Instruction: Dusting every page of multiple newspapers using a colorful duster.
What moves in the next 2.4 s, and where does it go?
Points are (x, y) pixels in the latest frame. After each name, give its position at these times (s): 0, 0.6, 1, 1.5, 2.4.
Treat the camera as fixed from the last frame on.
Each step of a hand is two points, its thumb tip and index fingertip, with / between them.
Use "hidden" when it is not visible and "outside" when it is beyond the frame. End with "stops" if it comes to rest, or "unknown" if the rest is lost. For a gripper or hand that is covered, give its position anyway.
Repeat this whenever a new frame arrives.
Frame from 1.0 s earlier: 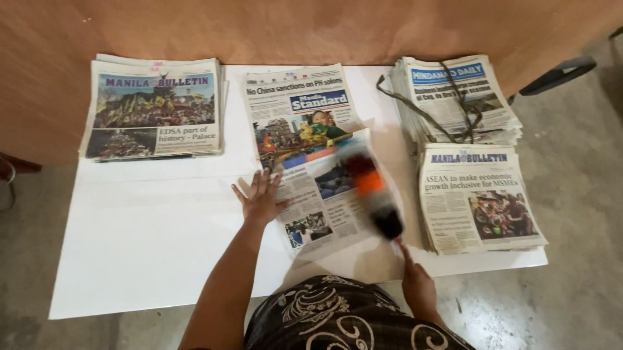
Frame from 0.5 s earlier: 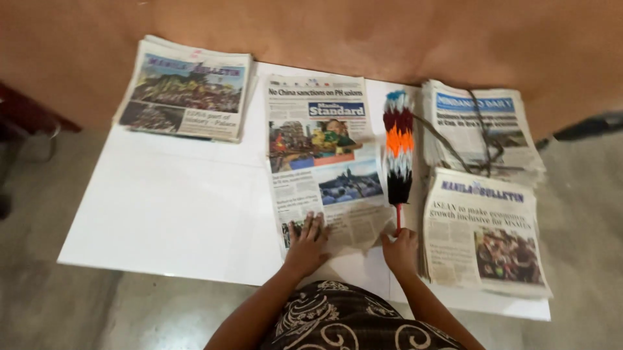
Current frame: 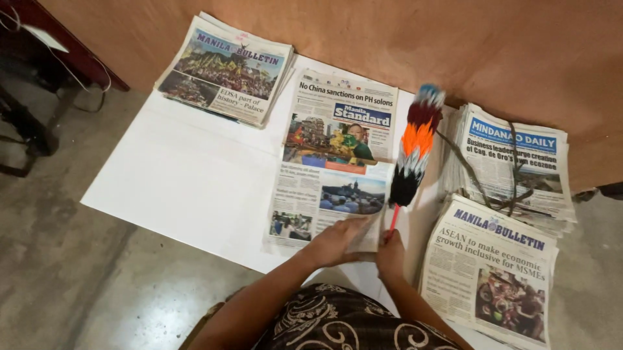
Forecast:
colorful feather duster: (414, 151) (456, 175) (467, 180) (245, 173) (334, 129)
Manila Standard newspaper: (333, 165) (314, 159) (318, 151) (311, 158) (317, 161)
left hand: (361, 256)/(366, 217) (205, 159)/(196, 154) (191, 196)/(190, 187) (206, 173)/(206, 170) (214, 173)/(210, 179)
right hand: (376, 238)/(384, 239) (394, 254)/(402, 254) (399, 250)/(407, 257) (288, 227)/(295, 230) (344, 214)/(353, 200)

